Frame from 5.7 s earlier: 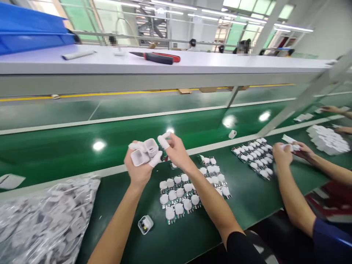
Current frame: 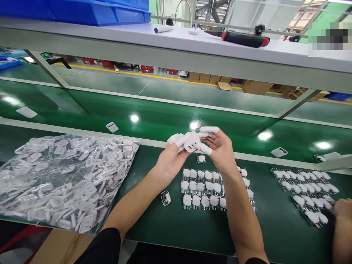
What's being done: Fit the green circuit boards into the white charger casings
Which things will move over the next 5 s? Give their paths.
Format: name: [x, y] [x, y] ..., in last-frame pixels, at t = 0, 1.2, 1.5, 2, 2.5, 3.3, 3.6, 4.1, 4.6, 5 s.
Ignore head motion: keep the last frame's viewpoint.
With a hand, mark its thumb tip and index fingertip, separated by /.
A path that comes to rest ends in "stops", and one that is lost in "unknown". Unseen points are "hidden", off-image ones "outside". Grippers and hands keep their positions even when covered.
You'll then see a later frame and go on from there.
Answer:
white charger casing: [192, 142] [184, 139] [132, 128] stops
white charger casing: [177, 142] [163, 128] [172, 130] [183, 137] [190, 141] [195, 152] [195, 152] [196, 153] stops
green circuit board: [202, 158] [202, 158] [198, 157] [193, 155] [205, 139] [204, 158] [205, 158] [207, 159] [205, 159] [202, 155]
left hand: [191, 134]/[182, 137] [173, 118]/[168, 128] [181, 126]/[175, 127] [194, 146]/[186, 134] [195, 152]/[195, 139] [198, 160]/[207, 146] [198, 159]/[206, 146] [199, 159]/[207, 145] [198, 158]/[207, 146] [203, 165]/[204, 148]
right hand: [193, 147]/[200, 130] [205, 144]/[205, 142] [197, 156]/[205, 156] [192, 158]/[195, 153] [200, 146]/[206, 134] [200, 168]/[213, 152] [201, 169]/[213, 152] [204, 168]/[215, 151] [203, 168]/[213, 152] [200, 167]/[209, 144]

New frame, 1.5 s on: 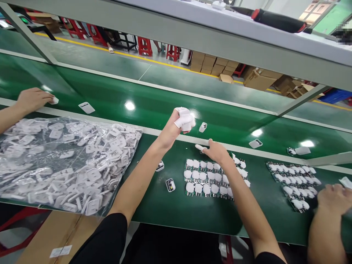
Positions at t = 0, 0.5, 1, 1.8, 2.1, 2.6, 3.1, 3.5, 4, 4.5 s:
white charger casing: [185, 120] [202, 128] [213, 131] [219, 142] [219, 142] [222, 143] [220, 144] [222, 145] [193, 114] [175, 110]
green circuit board: [201, 149] [196, 147] [218, 131] [226, 149] [227, 149] [229, 150] [226, 150] [222, 146] hidden hidden
left hand: [197, 116]/[187, 116] [206, 137]/[197, 125] [207, 144]/[208, 130] [210, 151]/[223, 138] [210, 150]/[222, 138] [211, 150]/[224, 137] [210, 149]/[223, 138] [215, 156]/[220, 139] [172, 100]/[177, 110] [166, 100]/[165, 106]
right hand: [199, 148]/[207, 148] [195, 150]/[198, 145] [210, 138]/[216, 126] [213, 159]/[233, 144] [214, 160]/[234, 144] [217, 159]/[235, 143] [216, 159]/[234, 144] [212, 158]/[228, 136] [232, 164]/[246, 137] [227, 163]/[241, 138]

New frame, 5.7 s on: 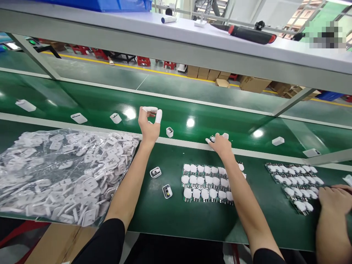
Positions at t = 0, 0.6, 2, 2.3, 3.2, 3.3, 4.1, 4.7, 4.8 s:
white charger casing: [225, 136] hidden [189, 148] [185, 145] [204, 160] [199, 164] [196, 158] stops
green circuit board: [212, 139] [215, 135] hidden hidden [238, 169] [237, 168] [210, 166] stops
left hand: [159, 111]/[155, 112] [161, 111]/[160, 114] [202, 148]/[206, 141] [205, 153]/[199, 142] [212, 174]/[212, 154] [214, 168]/[200, 156] [214, 169]/[192, 157] [209, 168]/[193, 159] [209, 168]/[192, 159]
right hand: [209, 140]/[214, 139] [213, 132]/[218, 130] [214, 128]/[196, 131] [205, 151]/[199, 134] [230, 188]/[252, 155] [229, 187]/[251, 155] [206, 186]/[222, 160] [204, 186]/[220, 159] [203, 185]/[220, 159]

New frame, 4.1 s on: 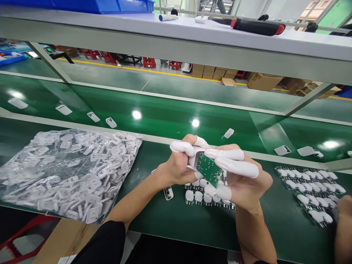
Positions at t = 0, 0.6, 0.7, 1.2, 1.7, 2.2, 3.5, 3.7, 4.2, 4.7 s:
white charger casing: [196, 159] [196, 161] [196, 161] [197, 160] [198, 160] [205, 154] [164, 123] [161, 125] [155, 123] [155, 123]
white charger casing: [229, 133] [229, 133] [229, 133] [229, 133] [229, 133] [229, 133] [229, 133] [229, 133] [176, 125] [185, 117]
green circuit board: [208, 169] [207, 170] [207, 170] [207, 168] [202, 161] hidden [164, 120] [161, 123] [155, 121] [155, 121]
green circuit board: [319, 154] [319, 154] [319, 154] [319, 154] [319, 154] [319, 154] [319, 154] [319, 154] [319, 154] [261, 143]
left hand: [215, 172]/[191, 159] [210, 171]/[192, 160] [210, 171]/[191, 160] [217, 175]/[192, 159] [217, 173]/[193, 156] [206, 144]/[203, 141] [165, 124]/[162, 123] [162, 125]/[160, 123] [168, 131]/[170, 131] [186, 122]/[181, 123]
right hand: [205, 190]/[222, 163] [203, 191]/[220, 163] [202, 189]/[219, 162] [202, 187]/[221, 160] [196, 174]/[210, 146] [204, 165]/[211, 141] [234, 124]/[227, 119] [236, 123]/[229, 119] [261, 120]/[251, 119] [231, 147]/[235, 145]

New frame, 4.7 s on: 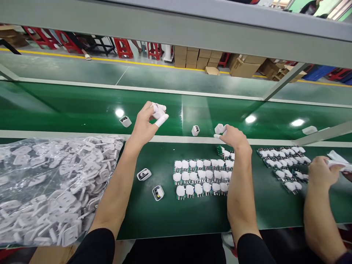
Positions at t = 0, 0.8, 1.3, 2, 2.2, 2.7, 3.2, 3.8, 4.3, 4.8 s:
white charger casing: [158, 111] [176, 131] [168, 130] [162, 125] [145, 118] [110, 111] [115, 112] [126, 113] [156, 129] [170, 146]
white charger casing: [219, 129] [219, 129] [219, 129] [219, 129] [219, 129] [172, 129] [167, 146] [167, 146] [167, 146] hidden
green circuit board: [219, 131] [189, 129] [179, 129] [198, 120] [194, 126] [177, 126] [179, 128] [174, 125] [184, 140] [174, 142]
left hand: [167, 117]/[163, 118] [190, 130]/[182, 129] [194, 136]/[176, 129] [178, 123]/[170, 124] [164, 113]/[156, 116] [139, 104]/[134, 108] [143, 106]/[137, 109] [154, 110]/[146, 112] [175, 134]/[168, 129] [195, 154]/[176, 144]
right hand: [217, 137]/[221, 135] [195, 135]/[199, 127] [183, 142]/[190, 118] [194, 126]/[195, 116] [190, 127]/[189, 121] [178, 132]/[177, 126] [176, 132]/[179, 125] [174, 127]/[177, 123] [182, 143]/[187, 141] [187, 129]/[194, 143]

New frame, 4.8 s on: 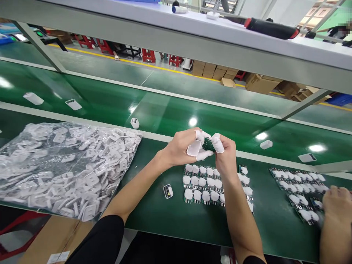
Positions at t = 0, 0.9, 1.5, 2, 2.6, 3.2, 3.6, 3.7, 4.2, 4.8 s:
white charger casing: [194, 147] [194, 148] [202, 156] [203, 158] [203, 159] [205, 159] [205, 158] [205, 158] [206, 160] [212, 156]
green circuit board: [208, 144] [233, 153] [212, 164] [213, 165] [212, 166] [211, 164] [213, 164] [212, 164] [209, 162] [209, 149]
left hand: [214, 159]/[197, 147] [214, 171]/[202, 147] [216, 171]/[202, 152] [212, 167]/[204, 155] [212, 165]/[203, 155] [211, 166]/[205, 155] [210, 166]/[204, 155] [207, 166]/[205, 155] [206, 166]/[204, 155] [212, 167]/[212, 141]
right hand: [212, 135]/[212, 149] [234, 177]/[243, 158] [211, 162]/[213, 143] [210, 176]/[222, 160] [209, 175]/[221, 160] [209, 172]/[218, 156] [209, 175]/[222, 157] [209, 174]/[220, 157] [207, 170]/[214, 151] [211, 160]/[218, 144]

